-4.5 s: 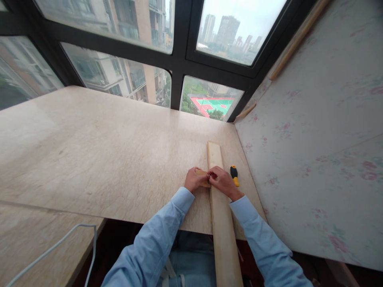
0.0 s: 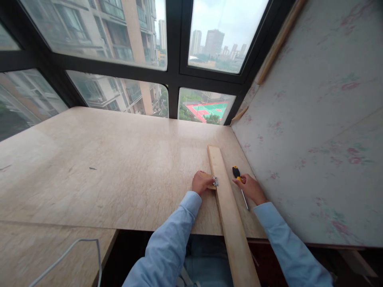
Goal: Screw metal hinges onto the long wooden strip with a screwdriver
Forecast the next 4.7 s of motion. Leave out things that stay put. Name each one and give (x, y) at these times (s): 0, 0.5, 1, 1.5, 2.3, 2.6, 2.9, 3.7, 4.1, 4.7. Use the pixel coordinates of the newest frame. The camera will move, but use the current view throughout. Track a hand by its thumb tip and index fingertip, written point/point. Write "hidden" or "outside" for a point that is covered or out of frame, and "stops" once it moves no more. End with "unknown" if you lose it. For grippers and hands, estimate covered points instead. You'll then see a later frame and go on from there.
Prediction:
yellow and black screwdriver: (239, 182) (247, 174) (239, 175) (239, 173) (236, 171) (234, 168) (237, 169) (236, 168) (235, 168) (239, 171)
right hand: (236, 179)/(240, 178) (245, 175)/(245, 172) (233, 179)/(235, 173) (232, 178)/(235, 172) (230, 174)/(233, 165) (228, 173)/(234, 158) (231, 171)/(238, 155) (231, 172)/(240, 156) (232, 172)/(245, 155) (235, 171)/(244, 157)

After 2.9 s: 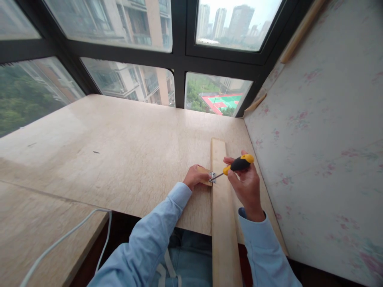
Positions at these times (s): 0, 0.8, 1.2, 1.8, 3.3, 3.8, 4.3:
right hand: (226, 168)/(239, 151) (227, 169)/(242, 152) (228, 169)/(248, 151) (231, 169)/(246, 153) (227, 167)/(250, 150) (223, 168)/(250, 151) (227, 171)/(253, 153)

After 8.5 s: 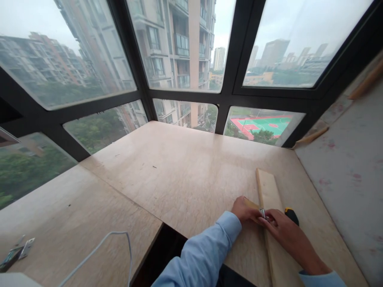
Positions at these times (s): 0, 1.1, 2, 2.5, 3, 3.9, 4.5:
small flat wooden piece: (252, 206) (252, 207) (253, 208) (254, 209) (252, 207) (157, 185) (152, 183)
thin metal screw: hidden hidden hidden (278, 216) (272, 208) (175, 177) (159, 167)
left hand: (263, 217)/(254, 207) (262, 215)/(252, 203) (263, 213)/(254, 204) (261, 211)/(253, 203) (259, 209)/(251, 201) (155, 183)/(144, 181) (151, 183)/(146, 176)
right hand: (261, 217)/(264, 219) (266, 218)/(262, 219) (265, 216)/(260, 217) (279, 214)/(275, 210) (276, 211)/(275, 206) (177, 177)/(178, 173) (173, 177)/(172, 174)

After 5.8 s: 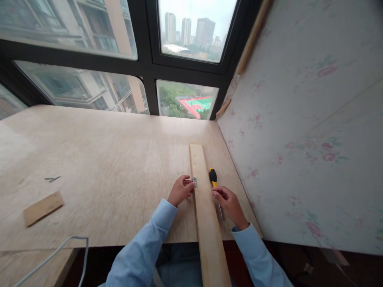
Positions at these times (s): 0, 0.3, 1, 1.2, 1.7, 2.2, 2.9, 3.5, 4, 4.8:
yellow and black screwdriver: (215, 185) (215, 185) (215, 185) (215, 185) (214, 184) (214, 189) (217, 167) (210, 167) (210, 169) (208, 164)
right hand: (214, 192)/(212, 191) (213, 190)/(211, 189) (213, 194)/(212, 193) (213, 194)/(212, 193) (212, 188)/(217, 181) (215, 189)/(215, 191) (208, 172)/(212, 165) (202, 172)/(205, 164) (202, 174)/(205, 165) (201, 168)/(208, 162)

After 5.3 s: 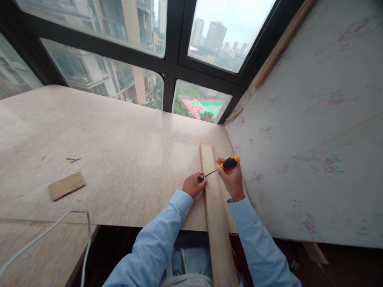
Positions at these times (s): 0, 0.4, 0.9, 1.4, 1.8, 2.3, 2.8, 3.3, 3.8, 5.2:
yellow and black screwdriver: (225, 165) (224, 165) (227, 164) (230, 165) (231, 163) (230, 161) (229, 162) (227, 164) (223, 162) (204, 168)
small metal hinge: (204, 178) (204, 177) (206, 177) (205, 177) (207, 177) (207, 177) (206, 178) (202, 178) (200, 177) (197, 174)
left hand: (206, 181)/(205, 175) (206, 181)/(204, 175) (209, 182)/(207, 181) (208, 182)/(207, 179) (210, 182)/(207, 180) (209, 182)/(207, 179) (208, 182)/(206, 179) (204, 180)/(201, 180) (203, 178)/(198, 180) (201, 177)/(198, 177)
right hand: (217, 167)/(228, 155) (219, 165)/(227, 163) (220, 164)/(228, 158) (223, 164)/(233, 154) (225, 162)/(234, 148) (225, 163)/(230, 148) (227, 170)/(223, 153) (226, 171)/(220, 153) (221, 169)/(219, 148) (200, 171)/(206, 174)

